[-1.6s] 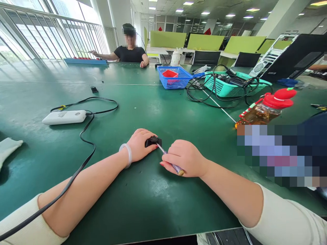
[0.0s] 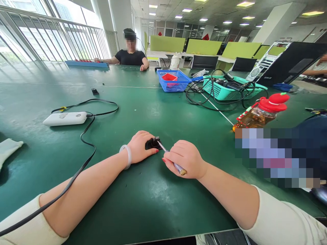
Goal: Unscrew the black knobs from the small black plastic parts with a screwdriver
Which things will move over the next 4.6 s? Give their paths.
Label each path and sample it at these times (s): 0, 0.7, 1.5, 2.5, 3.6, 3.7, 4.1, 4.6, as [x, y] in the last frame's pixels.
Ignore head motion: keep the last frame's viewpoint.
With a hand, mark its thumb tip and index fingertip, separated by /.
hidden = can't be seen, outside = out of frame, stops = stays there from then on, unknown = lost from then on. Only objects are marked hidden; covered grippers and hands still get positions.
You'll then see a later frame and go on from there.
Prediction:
purple-handled screwdriver: [172, 159] [181, 140] [179, 145] [174, 155] [179, 145] [185, 140] [178, 136] [176, 140]
left hand: [158, 150]/[157, 142] [157, 149]/[158, 140] [158, 150]/[158, 140] [157, 151]/[156, 143] [159, 149]/[162, 139] [158, 145]/[162, 136] [148, 138]/[152, 135] [159, 147]/[157, 139]
right hand: [165, 157]/[168, 161] [179, 130]/[177, 143] [173, 138]/[175, 150] [164, 155]/[169, 161] [173, 137]/[174, 148] [188, 128]/[182, 141] [176, 130]/[173, 138] [173, 135]/[171, 142]

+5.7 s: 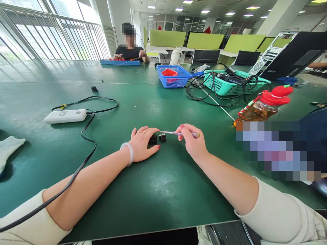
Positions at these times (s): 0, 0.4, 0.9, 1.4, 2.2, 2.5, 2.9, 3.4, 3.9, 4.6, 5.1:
purple-handled screwdriver: [180, 133] [184, 129] [186, 130] [183, 130] [182, 131] stops
square black plastic part: [153, 140] [158, 142] [135, 164] [50, 165] [43, 173] stops
small black knob: [162, 137] [164, 139] [142, 161] hidden hidden hidden hidden hidden hidden hidden hidden
left hand: [158, 146]/[159, 132] [167, 149]/[168, 130] [137, 181]/[146, 164] [62, 160]/[65, 154] unknown
right hand: [180, 125]/[176, 136] [187, 118]/[182, 129] [188, 119]/[183, 129] [185, 121]/[181, 130] [182, 123]/[179, 132] [182, 123]/[179, 131] stops

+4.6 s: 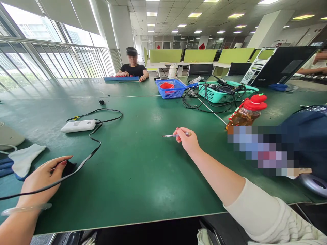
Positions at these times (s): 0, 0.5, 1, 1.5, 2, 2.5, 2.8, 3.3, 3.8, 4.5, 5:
purple-handled screwdriver: [177, 135] [176, 135] [176, 136] [176, 136] [176, 136] [176, 136] [176, 136] [176, 136] [174, 133] [168, 149] [166, 151]
square black plastic part: hidden hidden hidden hidden hidden [66, 166] [69, 165] [78, 168] [157, 147] [153, 141] [153, 141]
right hand: [176, 128]/[174, 136] [175, 129]/[174, 136] [175, 129]/[174, 137] [175, 128]/[174, 137] [175, 128]/[174, 137] [175, 128]/[174, 137] [175, 129]/[174, 137] [174, 128]/[174, 137] [170, 132]/[171, 135] [162, 148]/[165, 153] [160, 150]/[163, 153]

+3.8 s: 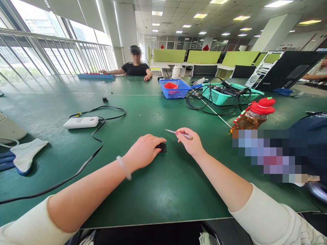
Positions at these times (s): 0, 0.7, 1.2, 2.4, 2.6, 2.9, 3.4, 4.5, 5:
purple-handled screwdriver: [179, 133] [173, 150] [171, 151] [169, 156] [169, 155] [169, 155] [168, 154] [167, 158] [169, 154]
square black plastic part: [161, 147] [157, 140] stops
left hand: [160, 149]/[165, 142] [158, 143]/[158, 137] stops
right hand: [176, 132]/[175, 135] [168, 148]/[170, 153] [165, 150]/[168, 153] [162, 154]/[166, 157] [163, 153]/[166, 157] [162, 154]/[166, 157] [162, 153]/[166, 156] [161, 157]/[166, 159] [162, 152]/[167, 155]

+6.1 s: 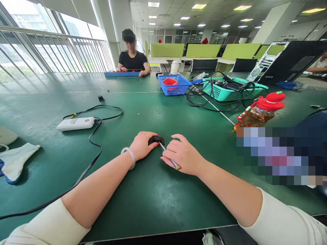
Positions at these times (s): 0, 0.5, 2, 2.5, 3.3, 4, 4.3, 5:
purple-handled screwdriver: [170, 157] [170, 156] [170, 155] [172, 154] [176, 144] [174, 153] [173, 154] [177, 144]
right hand: [163, 156]/[168, 158] [163, 155]/[168, 158] [164, 154]/[169, 157] [165, 153]/[169, 156] [170, 143]/[171, 148] [166, 151]/[169, 155] [165, 153]/[168, 156] [171, 142]/[172, 147]

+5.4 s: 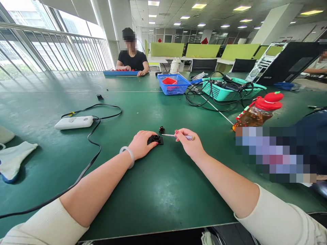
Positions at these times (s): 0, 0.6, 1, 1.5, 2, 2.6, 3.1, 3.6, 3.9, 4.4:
purple-handled screwdriver: [178, 136] [178, 135] [174, 140] [176, 138] [171, 147] [169, 148] [173, 142] [179, 136] [176, 131] [171, 133]
left hand: [157, 142]/[157, 137] [157, 143]/[158, 135] [157, 145]/[158, 136] [157, 145]/[159, 136] [157, 146]/[160, 136] [158, 146]/[160, 137] [160, 147]/[161, 137] [154, 137]/[159, 128] [149, 136]/[153, 132] [160, 142]/[162, 134]
right hand: [175, 130]/[176, 139] [174, 131]/[174, 136] [170, 139]/[169, 143] [170, 137]/[171, 142] [166, 148]/[165, 150] [162, 149]/[162, 150] [168, 142]/[166, 146] [174, 135]/[171, 136] [174, 133]/[170, 129] [170, 136]/[166, 131]

